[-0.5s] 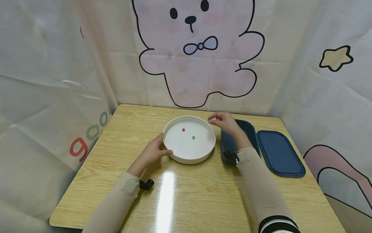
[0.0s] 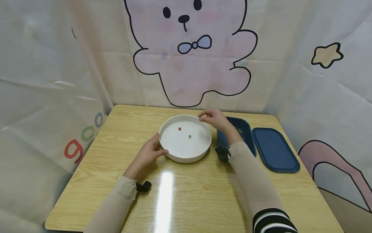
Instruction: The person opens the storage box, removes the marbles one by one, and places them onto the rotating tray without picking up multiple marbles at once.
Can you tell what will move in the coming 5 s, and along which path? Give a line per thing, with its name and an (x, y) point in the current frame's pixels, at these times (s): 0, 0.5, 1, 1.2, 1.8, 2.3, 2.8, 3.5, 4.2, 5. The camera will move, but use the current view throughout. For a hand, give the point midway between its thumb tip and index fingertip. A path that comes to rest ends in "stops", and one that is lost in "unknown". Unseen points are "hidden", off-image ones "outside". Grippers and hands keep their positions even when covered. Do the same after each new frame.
blue glass marble: (200, 118) (192, 117) (186, 114) (184, 116) (183, 122) (182, 129) stops
right hand: (202, 118) (194, 117) (188, 114) (186, 115) (185, 122) (185, 124) (186, 117) (194, 111) (207, 111) (221, 115)

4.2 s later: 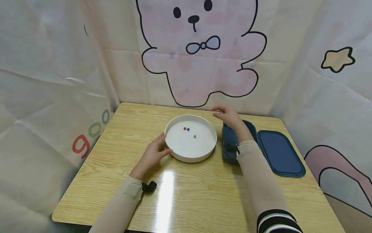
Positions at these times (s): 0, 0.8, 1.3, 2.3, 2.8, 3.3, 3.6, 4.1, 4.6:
blue glass marble: hidden hidden hidden hidden hidden hidden (229, 119) (225, 114) (220, 111)
right hand: (214, 112) (228, 116) (231, 119) (233, 127) (232, 129) (233, 122) (231, 118) (228, 113) (222, 111)

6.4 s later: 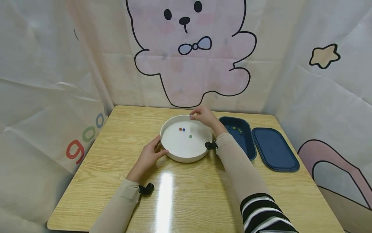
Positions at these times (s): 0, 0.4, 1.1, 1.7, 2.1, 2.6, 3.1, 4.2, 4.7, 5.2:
blue glass marble: (190, 117) (186, 129) stops
right hand: (192, 117) (190, 119) (196, 115) (205, 114) (211, 114) (222, 115) (229, 118) (233, 127) stops

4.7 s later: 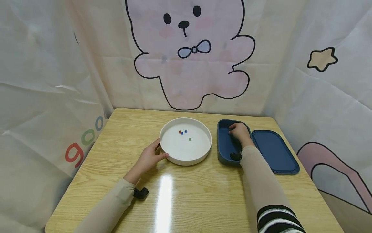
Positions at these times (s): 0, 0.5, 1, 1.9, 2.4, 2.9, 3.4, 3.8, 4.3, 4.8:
amber glass marble: hidden hidden (227, 124) (222, 116) (216, 115) (209, 114) (193, 118) (181, 124) (172, 141) (172, 141)
right hand: (232, 130) (231, 131) (229, 125) (223, 116) (217, 115) (210, 114) (195, 117) (184, 123) (179, 126) (188, 120)

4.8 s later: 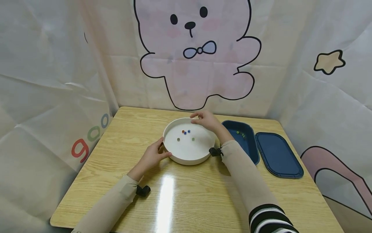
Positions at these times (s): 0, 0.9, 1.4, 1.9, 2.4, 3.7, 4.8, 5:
right hand: (193, 120) (223, 113) (232, 115) (242, 117) (245, 122) (243, 130) (242, 135) (242, 135)

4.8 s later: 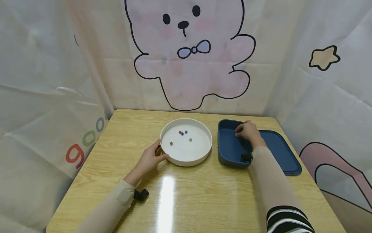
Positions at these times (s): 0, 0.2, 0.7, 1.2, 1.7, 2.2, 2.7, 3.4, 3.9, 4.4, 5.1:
yellow-green glass marble: (236, 134) (236, 134) (236, 127) (234, 120) (230, 118) (223, 118) (213, 115) (202, 115) (195, 118) (190, 119) (185, 121)
right hand: (239, 134) (239, 134) (240, 127) (238, 120) (233, 118) (226, 118) (215, 115) (205, 116) (197, 118) (192, 120) (187, 122)

